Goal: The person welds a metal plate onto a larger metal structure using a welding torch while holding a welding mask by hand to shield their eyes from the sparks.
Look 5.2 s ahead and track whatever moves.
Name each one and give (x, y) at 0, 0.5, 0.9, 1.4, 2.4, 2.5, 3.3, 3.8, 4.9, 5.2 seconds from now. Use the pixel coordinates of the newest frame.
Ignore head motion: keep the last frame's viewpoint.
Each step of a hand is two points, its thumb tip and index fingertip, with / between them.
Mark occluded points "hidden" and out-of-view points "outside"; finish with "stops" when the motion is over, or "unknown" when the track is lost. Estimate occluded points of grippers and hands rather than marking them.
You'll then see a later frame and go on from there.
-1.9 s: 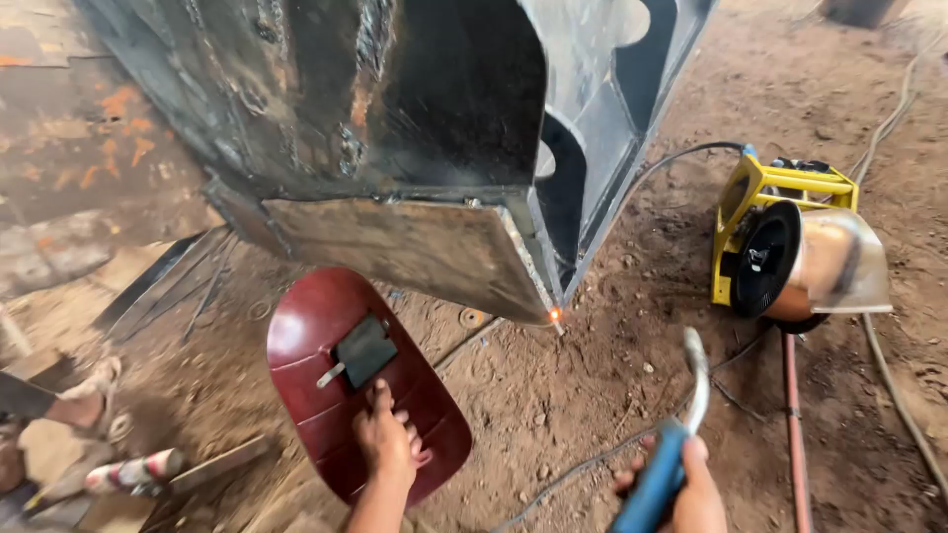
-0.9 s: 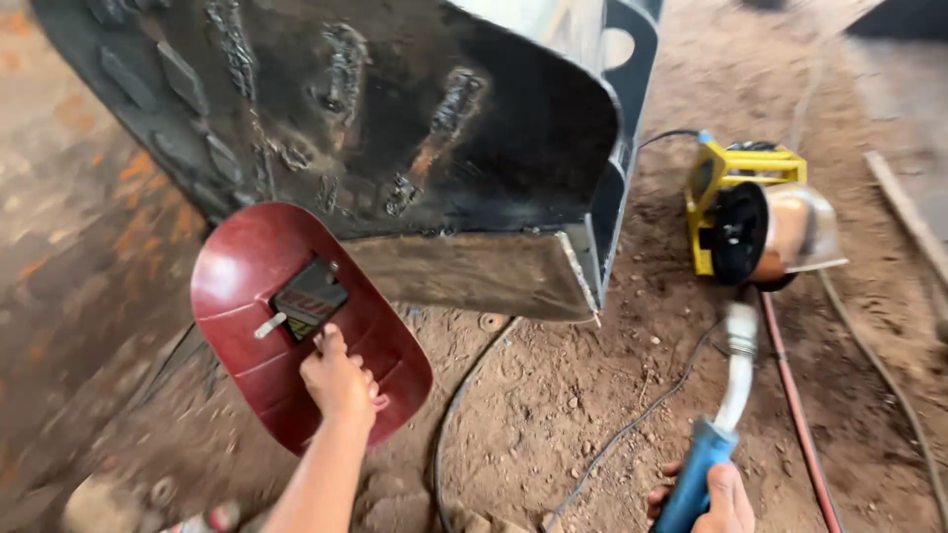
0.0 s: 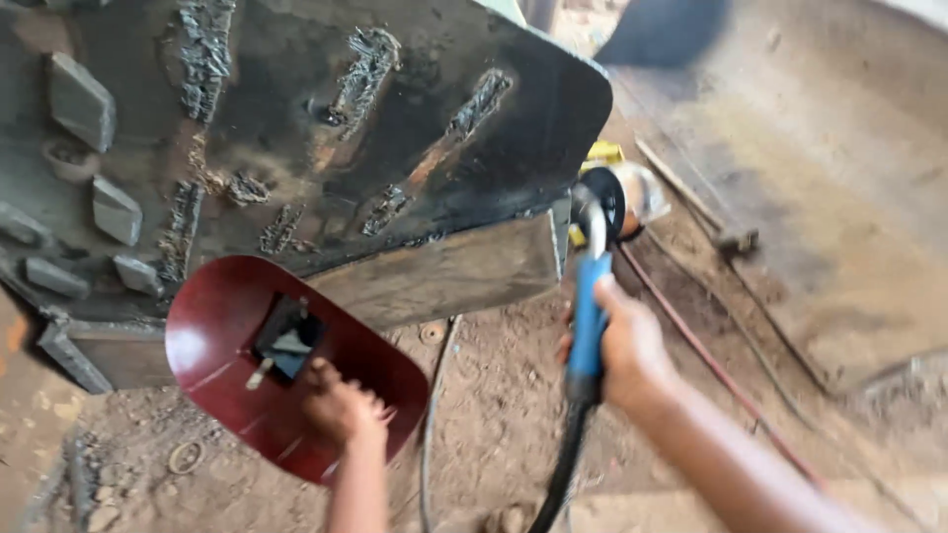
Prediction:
red handheld welding mask: (296, 367) (89, 356) (171, 213) (268, 271) (139, 255) (165, 244) (205, 237) (206, 230) (368, 276) (368, 280)
welding torch with blue handle: (590, 311) (472, 332) (474, 304) (442, 330) (347, 354) (330, 358) (309, 408) (312, 405) (337, 443) (339, 447)
left hand: (317, 358)/(344, 379) (149, 352)/(164, 388) (217, 233)/(239, 285) (291, 273)/(307, 307) (185, 252)/(201, 290) (206, 243)/(207, 283) (244, 269)/(236, 298) (246, 262)/(243, 292) (361, 297)/(331, 312) (361, 301)/(329, 315)
right hand: (607, 279)/(576, 307) (458, 323)/(460, 329) (468, 299)/(463, 315) (441, 325)/(436, 351) (354, 345)/(345, 343) (335, 357)/(327, 350) (308, 342)/(331, 326) (313, 349)/(338, 331) (343, 315)/(324, 309) (346, 316)/(325, 308)

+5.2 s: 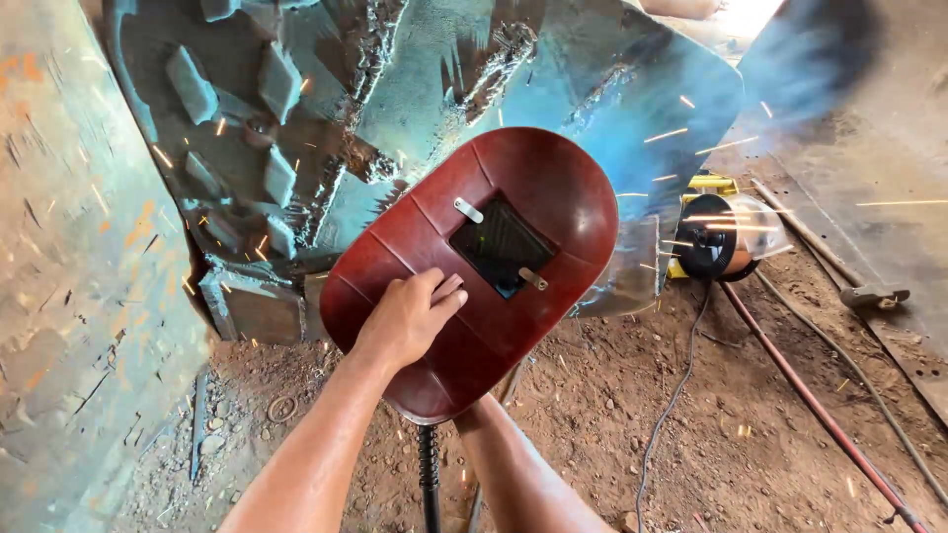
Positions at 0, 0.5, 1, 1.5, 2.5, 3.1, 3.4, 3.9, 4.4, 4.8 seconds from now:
red handheld welding mask: (470, 274) (470, 270) (474, 272) (360, 215) (366, 224) (461, 253) (474, 261) (473, 264) (462, 249) (362, 232)
welding torch with blue handle: (427, 435) (429, 434) (432, 434) (416, 385) (423, 383) (436, 415) (439, 419) (441, 421) (444, 412) (545, 309)
left hand: (463, 292)/(432, 304) (461, 290)/(429, 299) (467, 289)/(437, 297) (387, 244)/(383, 260) (386, 258)/(381, 274) (452, 276)/(432, 280) (458, 282)/(437, 287) (458, 285)/(438, 288) (451, 271)/(436, 271) (387, 258)/(381, 273)
right hand: (439, 311)/(420, 304) (441, 311)/(422, 304) (440, 311)/(422, 304) (425, 305)/(428, 298) (434, 303)/(437, 303) (442, 307)/(425, 301) (445, 309)/(429, 301) (449, 310)/(433, 302) (451, 307)/(435, 300) (543, 293)/(538, 294)

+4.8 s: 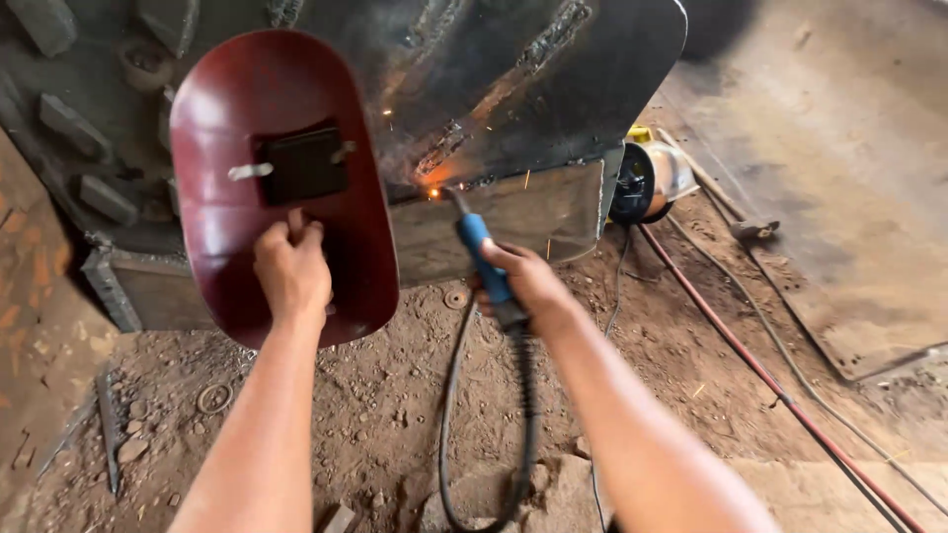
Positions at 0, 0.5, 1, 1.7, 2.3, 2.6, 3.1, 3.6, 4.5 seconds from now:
red handheld welding mask: (283, 190) (300, 175) (315, 189) (346, 197) (433, 216) (435, 218) (434, 213) (429, 216) (343, 192)
welding torch with blue handle: (486, 261) (544, 248) (542, 248) (539, 249) (555, 269) (557, 271) (554, 267) (552, 267) (544, 247)
left hand: (315, 217)/(309, 236) (330, 205)/(326, 220) (338, 214)/(325, 230) (359, 225)/(349, 238) (426, 241)/(405, 249) (427, 242)/(409, 247) (427, 237)/(407, 243) (423, 237)/(406, 245) (359, 220)/(347, 227)
right hand: (484, 244)/(477, 247) (530, 244)/(529, 215) (529, 221)/(522, 226) (527, 222)/(521, 219) (535, 225)/(528, 228) (531, 222)/(524, 230) (531, 221)/(522, 227) (536, 227)/(527, 231) (532, 220)/(524, 225)

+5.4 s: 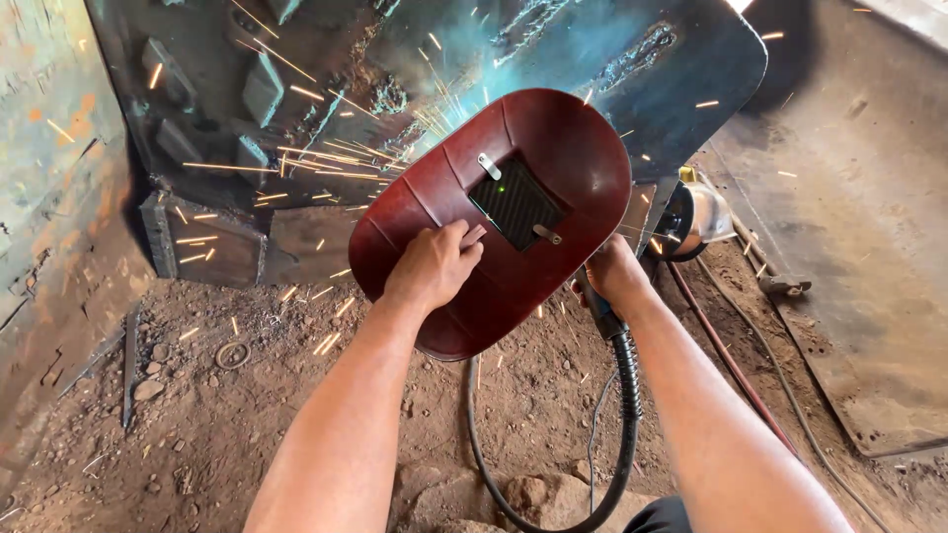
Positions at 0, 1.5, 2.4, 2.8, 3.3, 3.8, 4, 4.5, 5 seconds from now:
red handheld welding mask: (490, 222) (429, 182) (374, 174) (432, 187) (533, 230) stops
welding torch with blue handle: (595, 301) (593, 272) (626, 276) (617, 280) (629, 308) stops
left hand: (480, 242)/(460, 244) (436, 212)/(424, 213) (392, 203)/(384, 217) (438, 215)/(424, 220) (520, 251)/(499, 254) stops
right hand: (576, 243)/(567, 251) (586, 240)/(576, 246) (624, 246)/(613, 247) (613, 247)/(602, 247) (623, 246)/(600, 252) (619, 248)/(600, 256) (620, 249)/(597, 255) (620, 248)/(599, 259) (623, 253)/(604, 252)

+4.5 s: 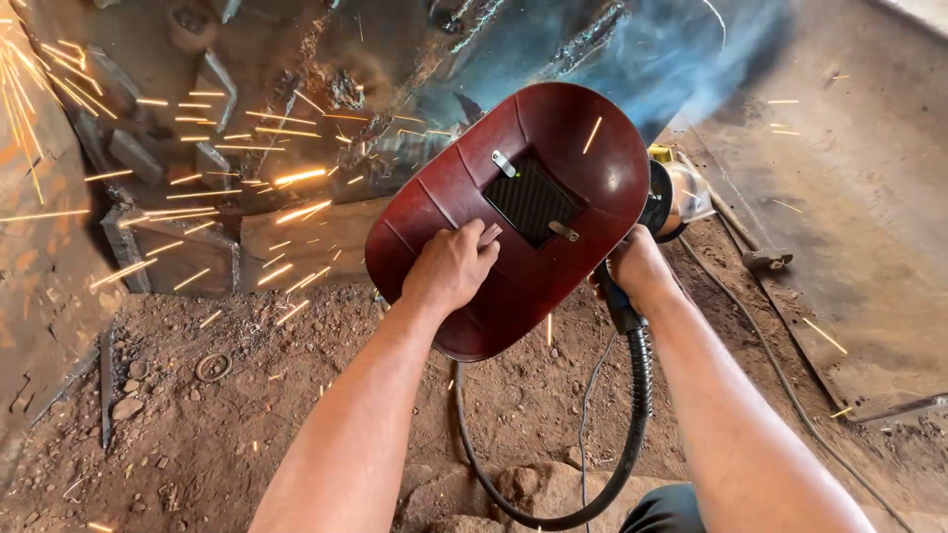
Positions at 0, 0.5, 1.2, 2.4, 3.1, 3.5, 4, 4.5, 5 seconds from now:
red handheld welding mask: (507, 219) (506, 217) (505, 217) (395, 164) (428, 178) (488, 209) (512, 220) stops
welding torch with blue handle: (612, 290) (610, 286) (612, 288) (616, 257) (609, 261) (612, 271) (620, 290) stops
left hand: (497, 240)/(477, 243) (494, 240)/(474, 243) (494, 239)/(475, 243) (412, 197)/(399, 205) (436, 206)/(423, 221) (480, 230)/(464, 241) (500, 241)/(479, 250) stops
right hand: (602, 230)/(582, 243) (606, 235)/(587, 235) (617, 239)/(591, 231) (608, 224)/(597, 228) (601, 229)/(590, 237) stops

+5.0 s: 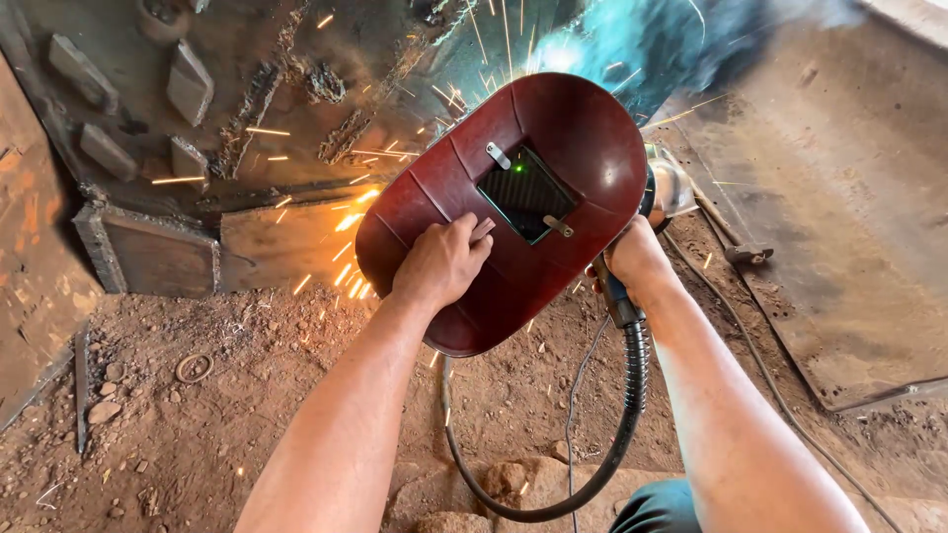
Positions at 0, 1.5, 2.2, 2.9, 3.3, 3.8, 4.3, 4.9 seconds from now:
red handheld welding mask: (501, 212) (369, 164) (394, 174) (372, 153) (377, 165) (391, 165) (415, 142) (399, 119)
welding torch with blue handle: (612, 283) (607, 262) (602, 276) (423, 302) (415, 283) (420, 287) (417, 283) (433, 249)
left hand: (489, 236)/(468, 238) (389, 186)/(372, 198) (407, 203)/(397, 215) (381, 184)/(362, 198) (383, 190)/(361, 214) (396, 195)/(372, 213) (397, 170)/(387, 172) (385, 154)/(373, 155)
right hand: (598, 217)/(580, 230) (606, 225)/(590, 229) (606, 223)/(578, 247) (428, 233)/(435, 243) (422, 226)/(431, 245) (425, 223)/(427, 247) (435, 230)/(427, 248) (432, 227)/(437, 244)

